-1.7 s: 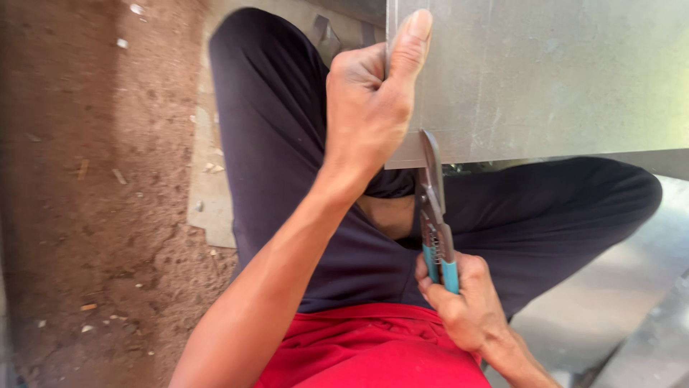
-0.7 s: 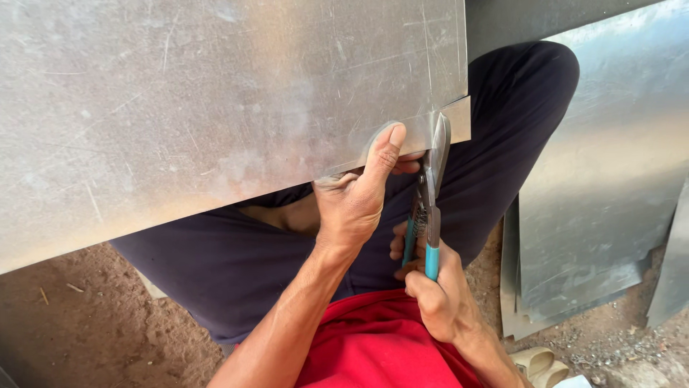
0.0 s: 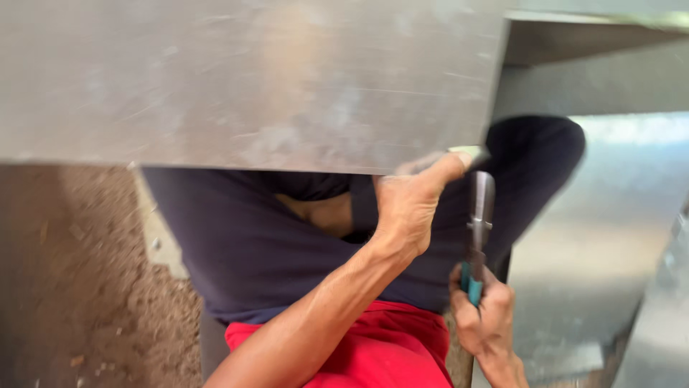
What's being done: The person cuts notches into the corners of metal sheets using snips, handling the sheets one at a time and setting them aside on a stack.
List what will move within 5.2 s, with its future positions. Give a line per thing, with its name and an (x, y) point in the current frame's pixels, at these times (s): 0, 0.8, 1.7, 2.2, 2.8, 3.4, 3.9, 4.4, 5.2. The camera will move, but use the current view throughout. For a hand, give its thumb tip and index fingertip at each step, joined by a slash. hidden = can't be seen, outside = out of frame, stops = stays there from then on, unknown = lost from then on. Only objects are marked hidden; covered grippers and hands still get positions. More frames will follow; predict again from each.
tin snips with teal handles: (478, 237) (345, 223) (345, 206) (478, 233) (484, 209) (457, 251) (427, 267) stops
galvanized metal sheet: (248, 84) (420, 44) (436, 55) (303, 50) (319, 66) (269, 39) (252, 0) outside (405, 48)
left hand: (463, 154)/(454, 143) (280, 160)/(289, 151) (286, 48)/(294, 103) (441, 151)/(440, 151) (463, 157)/(465, 150) (471, 149)/(444, 138) (483, 162)/(461, 142) (447, 163)/(429, 148) (300, 147)/(297, 160)
right hand: (459, 275)/(456, 267) (392, 301)/(363, 265) (381, 279)/(380, 281) (435, 307)/(420, 262) (436, 287)/(420, 260) (442, 294)/(458, 278) (437, 309)/(458, 292) (444, 294)/(453, 292) (503, 265)/(502, 259)

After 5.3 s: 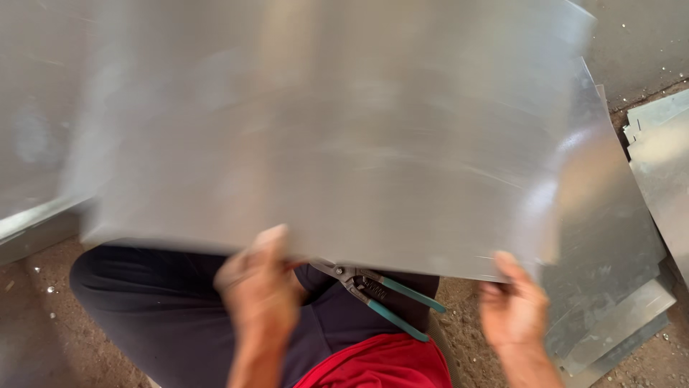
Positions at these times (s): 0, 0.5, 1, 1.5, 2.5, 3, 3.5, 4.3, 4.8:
tin snips with teal handles: (371, 289) (371, 289) (361, 296) (365, 268) (260, 272) (247, 268) (315, 265) (374, 240) (401, 237)
galvanized metal sheet: (328, 129) (564, 180) (538, 152) stops
galvanized metal sheet with white speckles: (38, 102) (38, 102) (38, 102) (191, 75) (174, 136) (171, 151) (188, 147) (194, 196) (160, 193)
left hand: (276, 237)/(283, 261) (514, 189)/(505, 198) (21, 167)/outside (32, 278)/outside (170, 269)/(180, 254) (160, 273)/(173, 262) (151, 245)/(191, 263) (334, 201)/(337, 192) (332, 184)/(321, 180)
right hand: (506, 262)/(507, 253) (598, 311)/(596, 305) (397, 299)/(404, 275) (392, 288)/(411, 247) (340, 323)/(316, 290) (318, 307)/(313, 301) (392, 299)/(369, 283) (393, 316)/(376, 290) (430, 281)/(425, 272)

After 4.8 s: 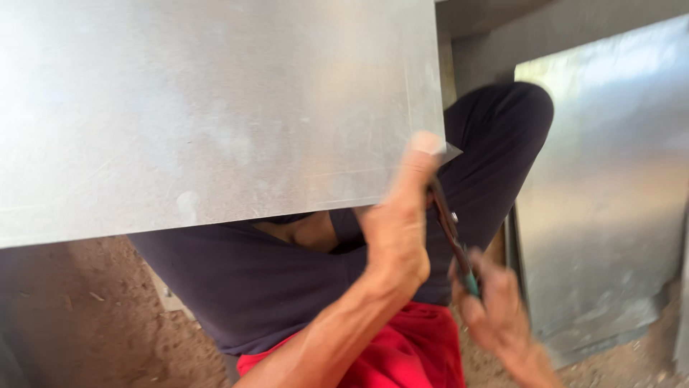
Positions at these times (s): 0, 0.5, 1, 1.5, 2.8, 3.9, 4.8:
tin snips with teal handles: (454, 237) (458, 252) (385, 240) (388, 227) (443, 225) (436, 232) (341, 225)
galvanized metal sheet with white speckles: (221, 113) (217, 116) (392, 45) (390, 62) (276, 103) (227, 69) (320, 54)
left hand: (419, 164)/(400, 155) outside/(11, 176) (284, 186)/(296, 181) (287, 191)/(296, 184) (427, 151)/(430, 147) (152, 143)/(179, 141) (238, 201)/(245, 191)
right hand: (460, 286)/(455, 276) (455, 306)/(443, 300) (396, 314)/(379, 270) (406, 297)/(391, 283) (415, 283)/(407, 242) (440, 280)/(438, 276) (366, 298)/(343, 265)

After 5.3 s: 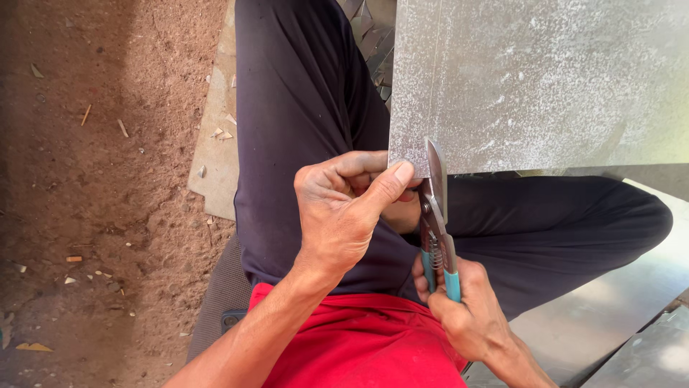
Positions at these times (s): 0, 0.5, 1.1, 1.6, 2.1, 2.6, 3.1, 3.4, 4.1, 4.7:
tin snips with teal handles: (437, 224) (473, 254) (538, 269) (545, 266) (525, 258) (509, 275) (473, 254) (477, 226) (484, 230) (530, 274)
galvanized metal sheet with white speckles: (540, 84) (585, 91) (473, 78) (461, 85) (486, 61) (421, 42) (643, 89) (623, 97) (643, 114) (494, 56)
left hand: (404, 168)/(406, 162) (443, 96)/(431, 143) (547, 209)/(548, 202) (542, 211)/(543, 205) (577, 186)/(554, 177) (401, 124)/(395, 134) (459, 151)/(457, 155) (459, 160)/(458, 157) (518, 83)/(484, 123) (558, 203)/(552, 199)
right hand: (438, 297)/(421, 278) (463, 312)/(447, 287) (472, 319)/(461, 272) (480, 326)/(464, 289) (489, 303)/(488, 292) (471, 312)/(464, 304) (453, 322)/(435, 280) (452, 312)/(426, 259) (454, 294)/(449, 293) (460, 315)/(452, 267)

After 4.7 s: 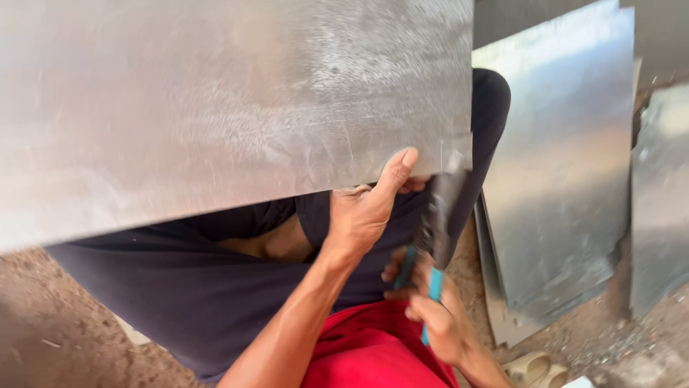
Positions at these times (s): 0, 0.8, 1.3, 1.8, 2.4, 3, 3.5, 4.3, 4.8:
tin snips with teal handles: (433, 237) (445, 222) (388, 258) (388, 258) (388, 258) (388, 258) (388, 258) (377, 244) (442, 216)
galvanized metal sheet with white speckles: (237, 106) (248, 110) (158, 60) (69, 16) (268, 7) (438, 53) (543, 178) (559, 146) (559, 146)
left hand: (405, 160)/(407, 155) (407, 161)/(405, 154) (439, 179)/(417, 157) (296, 216)/(280, 171) (176, 179)/(183, 192) (380, 146)/(359, 149) (541, 236)/(519, 246) (43, 3)/outside outside
right hand: (418, 305)/(397, 259) (435, 274)/(434, 262) (448, 267)/(460, 247) (382, 146)/(379, 167) (460, 200)/(446, 214) (492, 280)/(484, 273) (537, 327)/(525, 318) (395, 291)/(427, 263) (414, 245)/(406, 234)

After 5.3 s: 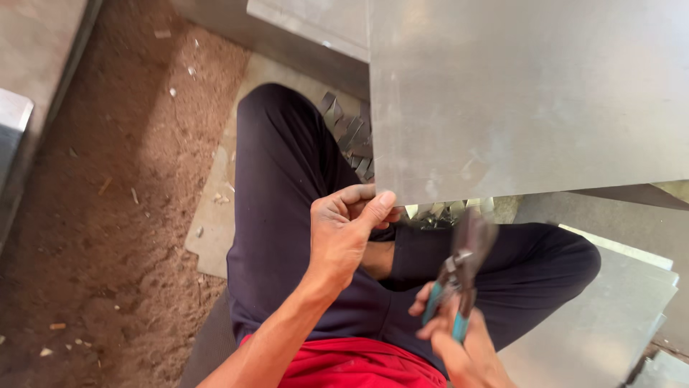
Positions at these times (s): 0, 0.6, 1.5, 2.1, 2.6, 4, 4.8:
tin snips with teal handles: (460, 275) (419, 238) (503, 286) (509, 269) (516, 277) (433, 239) (516, 286)
galvanized metal sheet: (533, 97) (482, 110) (451, 112) (431, 139) (448, 124) (503, 126) (494, 105)
left hand: (388, 194)/(391, 194) (392, 190)/(393, 188) (451, 189)/(449, 218) (488, 224)/(489, 218) (498, 207)/(482, 199) (404, 192)/(407, 191) (471, 190)/(459, 214)
right hand: (440, 335)/(422, 299) (432, 330)/(414, 287) (475, 357)/(453, 318) (462, 340)/(446, 304) (500, 334)/(501, 328) (440, 323)/(413, 296) (470, 348)/(448, 318)

